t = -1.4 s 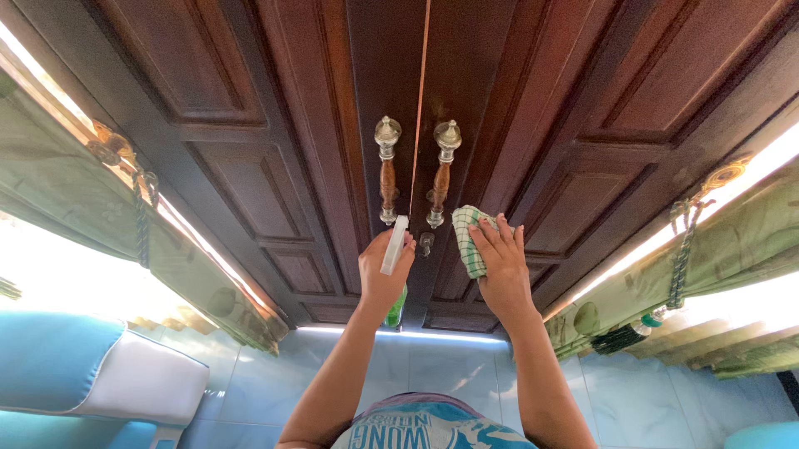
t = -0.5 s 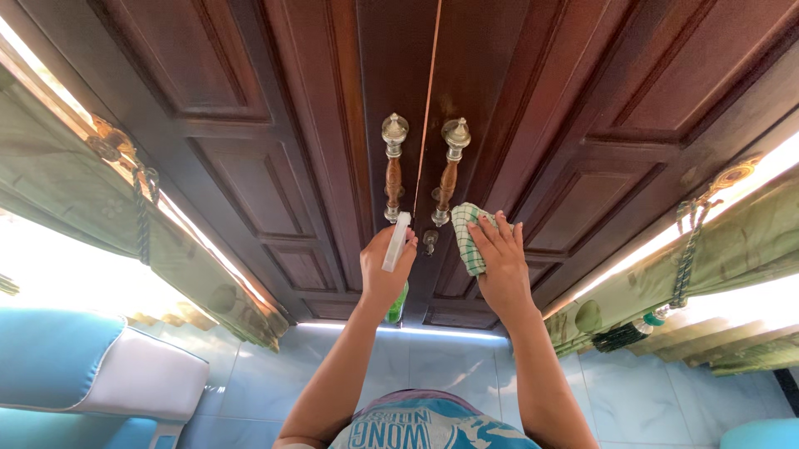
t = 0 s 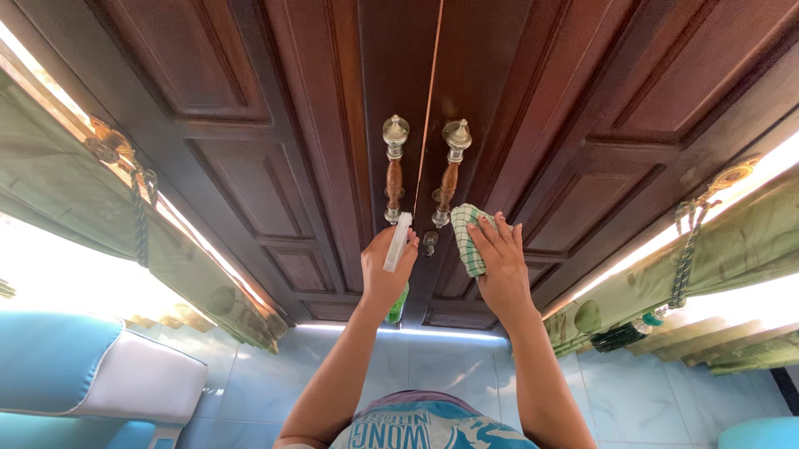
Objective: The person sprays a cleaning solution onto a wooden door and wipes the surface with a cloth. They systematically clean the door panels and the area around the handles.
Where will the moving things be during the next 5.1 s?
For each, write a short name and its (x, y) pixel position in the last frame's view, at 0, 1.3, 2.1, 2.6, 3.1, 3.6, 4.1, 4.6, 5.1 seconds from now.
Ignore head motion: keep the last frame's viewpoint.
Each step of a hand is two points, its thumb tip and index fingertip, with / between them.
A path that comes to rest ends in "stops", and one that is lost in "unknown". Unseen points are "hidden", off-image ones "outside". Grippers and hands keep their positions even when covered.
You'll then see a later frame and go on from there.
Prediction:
green spray bottle with white nozzle: (396, 274) (250, 174) (85, 46) (70, 45) (56, 74) (36, 60) (40, 58) outside outside
green and white checked cloth: (472, 238) (321, 94) outside outside (180, 85) outside outside (116, 58) outside
left hand: (413, 242)/(410, 232) (254, 106)/(255, 107) outside outside outside outside (24, 9)/outside outside outside
right hand: (481, 263)/(469, 226) (344, 115)/(314, 67) outside outside (193, 108)/(141, 90) outside (153, 17)/outside (110, 88)/(72, 75) outside

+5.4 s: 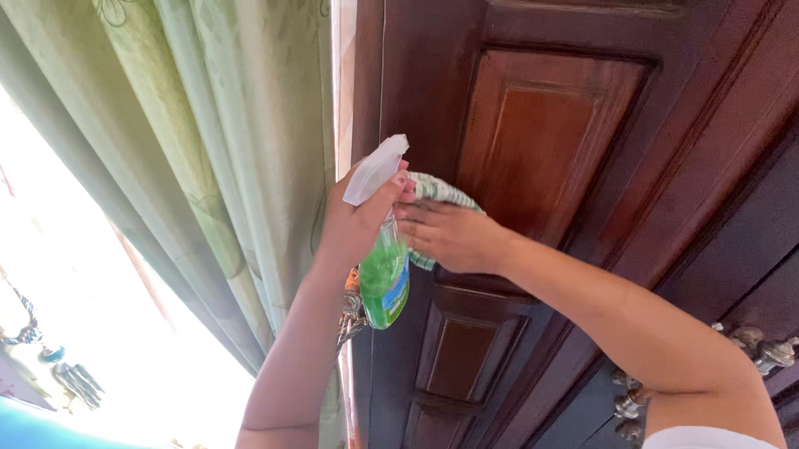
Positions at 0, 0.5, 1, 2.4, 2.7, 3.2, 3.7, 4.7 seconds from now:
green spray bottle with white nozzle: (382, 242) (400, 233) (414, 237) (423, 236) (417, 242) (432, 249) (436, 256) (441, 259)
green and white checked cloth: (437, 215) (471, 47) (482, 226) (493, 147) (474, 261) (499, 197) (545, 85) (498, 237)
left hand: (397, 178)/(402, 163) (414, 169)/(418, 153) (431, 173)/(435, 158) (452, 179)/(453, 169) (448, 198)/(443, 170) (455, 200)/(454, 175) (457, 192)/(455, 174) (465, 191)/(466, 179)
right hand: (429, 238)/(402, 226) (453, 90)/(425, 52) (478, 248)/(448, 232) (475, 191)/(461, 172) (473, 285)/(446, 268) (506, 230)/(467, 206) (533, 135)/(506, 97) (506, 258)/(479, 237)

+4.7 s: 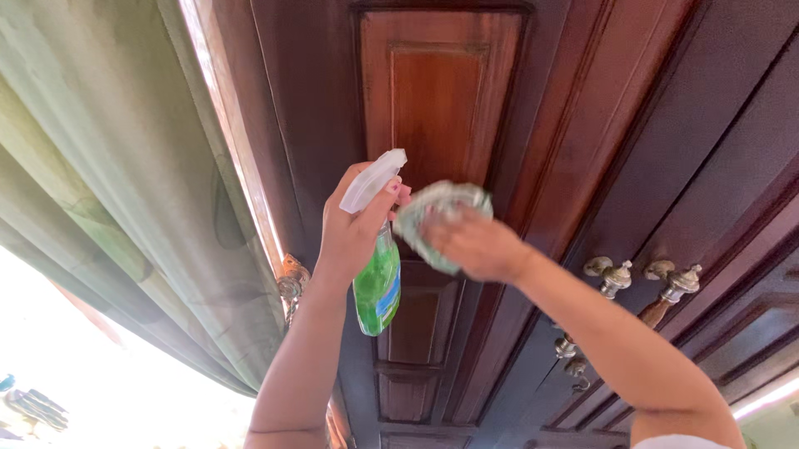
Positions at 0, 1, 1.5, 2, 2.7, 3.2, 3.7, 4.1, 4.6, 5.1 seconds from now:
green spray bottle with white nozzle: (376, 252) (382, 259) (424, 250) (446, 247) (447, 246) (437, 252) (439, 252) (417, 254) (392, 258) (374, 256)
green and white checked cloth: (442, 222) (487, 237) (533, 147) (527, 170) (513, 219) (533, 140) (515, 184) (520, 143) (477, 170) (440, 210)
left hand: (392, 181)/(396, 168) (401, 192)/(405, 179) (449, 187)/(451, 175) (473, 184)/(475, 174) (473, 185)/(473, 173) (459, 192)/(461, 178) (461, 191)/(461, 179) (447, 199)/(442, 178) (407, 198)/(404, 178) (387, 216)/(380, 180)
right hand: (452, 243)/(422, 224) (492, 258)/(471, 239) (512, 171)/(498, 152) (521, 204)/(508, 174) (491, 238)/(489, 209) (493, 171)/(502, 134) (484, 210)/(487, 180) (477, 173)/(485, 135) (453, 196)/(435, 169) (431, 234)/(403, 214)

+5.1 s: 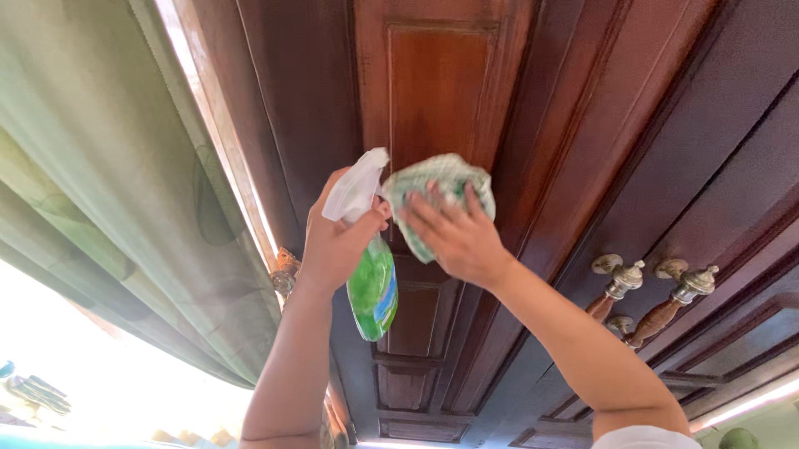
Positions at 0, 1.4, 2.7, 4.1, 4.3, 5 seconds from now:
green spray bottle with white nozzle: (370, 253) (377, 293) (413, 300) (452, 304) (457, 304) (444, 298)
green and white checked cloth: (439, 202) (437, 267) (538, 178) (534, 129) (509, 191) (530, 152)
left hand: (383, 211)/(375, 171) (389, 248)/(384, 227) (438, 259)/(436, 239) (470, 259)/(464, 238) (476, 256)/(470, 237) (466, 252)/(458, 232)
right hand: (430, 227)/(400, 207) (431, 285)/(416, 268) (500, 202)/(498, 183) (482, 166)/(496, 122) (472, 216)/(473, 185) (491, 182)/(489, 149)

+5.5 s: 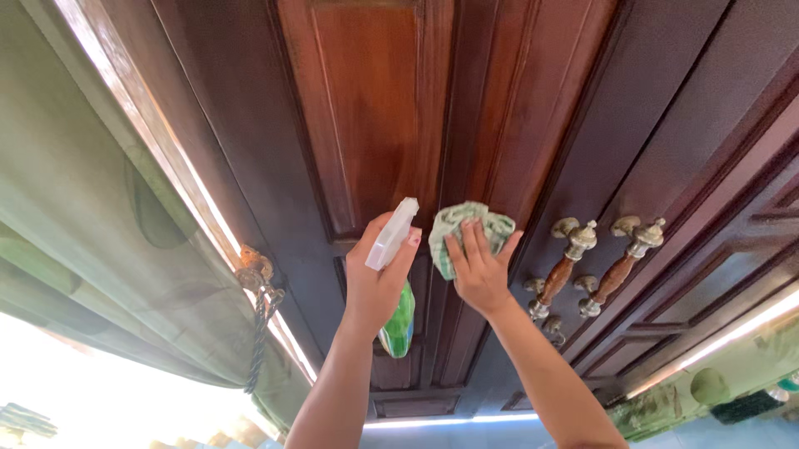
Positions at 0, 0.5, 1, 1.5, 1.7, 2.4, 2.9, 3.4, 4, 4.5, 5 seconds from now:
green spray bottle with white nozzle: (395, 284) (399, 281) (420, 278) (459, 312) (465, 312) (492, 308) (473, 271) (447, 266) (455, 254) (468, 254) (482, 254)
green and white checked cloth: (469, 237) (494, 71) (483, 219) (515, 219) (527, 211) (537, 210) (517, 61) (478, 215) (494, 171) outside (548, 178)
left hand: (413, 236)/(407, 214) (417, 233)/(412, 213) (433, 230)/(426, 209) (486, 264)/(484, 241) (497, 261)/(492, 246) (515, 251)/(504, 233) (485, 214)/(470, 195) (459, 210)/(446, 193) (474, 201)/(464, 182) (491, 201)/(482, 181) (504, 200)/(495, 180)
right hand: (456, 252)/(449, 233) (481, 101)/(462, 56) (477, 247)/(465, 229) (540, 202)/(520, 182) (557, 192)/(531, 179) (564, 182)/(536, 173) (489, 113)/(470, 73) (488, 252)/(449, 229) (498, 231)/(466, 200) (533, 62)/outside (545, 217)/(548, 209)

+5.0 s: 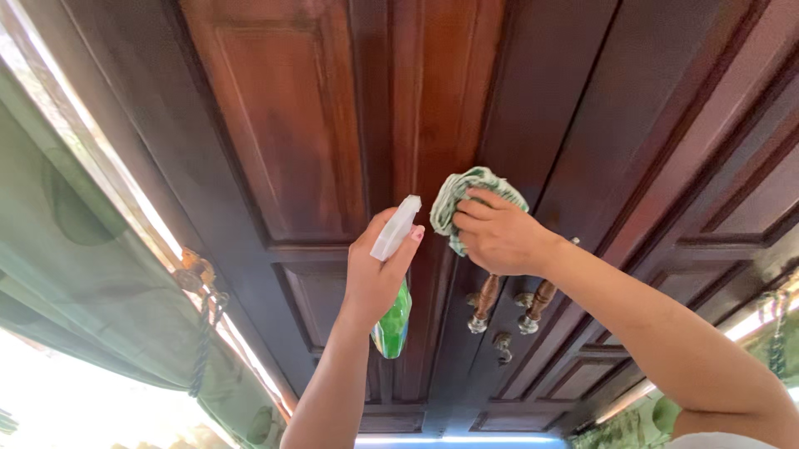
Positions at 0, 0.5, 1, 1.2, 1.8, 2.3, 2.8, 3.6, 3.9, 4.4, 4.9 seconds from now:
green spray bottle with white nozzle: (392, 284) (442, 273) (499, 257) (507, 257) (509, 261) (518, 270) (535, 278) (650, 283) (665, 287) (686, 286) (707, 272)
green and white checked cloth: (477, 207) (530, 33) (570, 66) outside outside (563, 183) (707, 40) (785, 27) (652, 196) (797, 21) (693, 202)
left hand: (415, 232)/(411, 211) (465, 218)/(457, 197) (525, 201)/(511, 180) (531, 201)/(518, 179) (530, 206)/(515, 184) (542, 218)/(530, 195) (564, 230)/(554, 205) (682, 232)/(661, 205) (694, 231)/(668, 206) (717, 234)/(692, 206) (748, 219)/(724, 192)
right hand: (472, 246)/(476, 238) (527, 103)/(494, 70) (579, 112)/(532, 103) (594, 53)/(573, 23) (607, 57)/(589, 24) (578, 215)/(542, 207) (649, 102)/(649, 70) (705, 94)/(752, 27) (646, 234)/(626, 209) (727, 86)/(773, 30) (672, 228)/(665, 206)

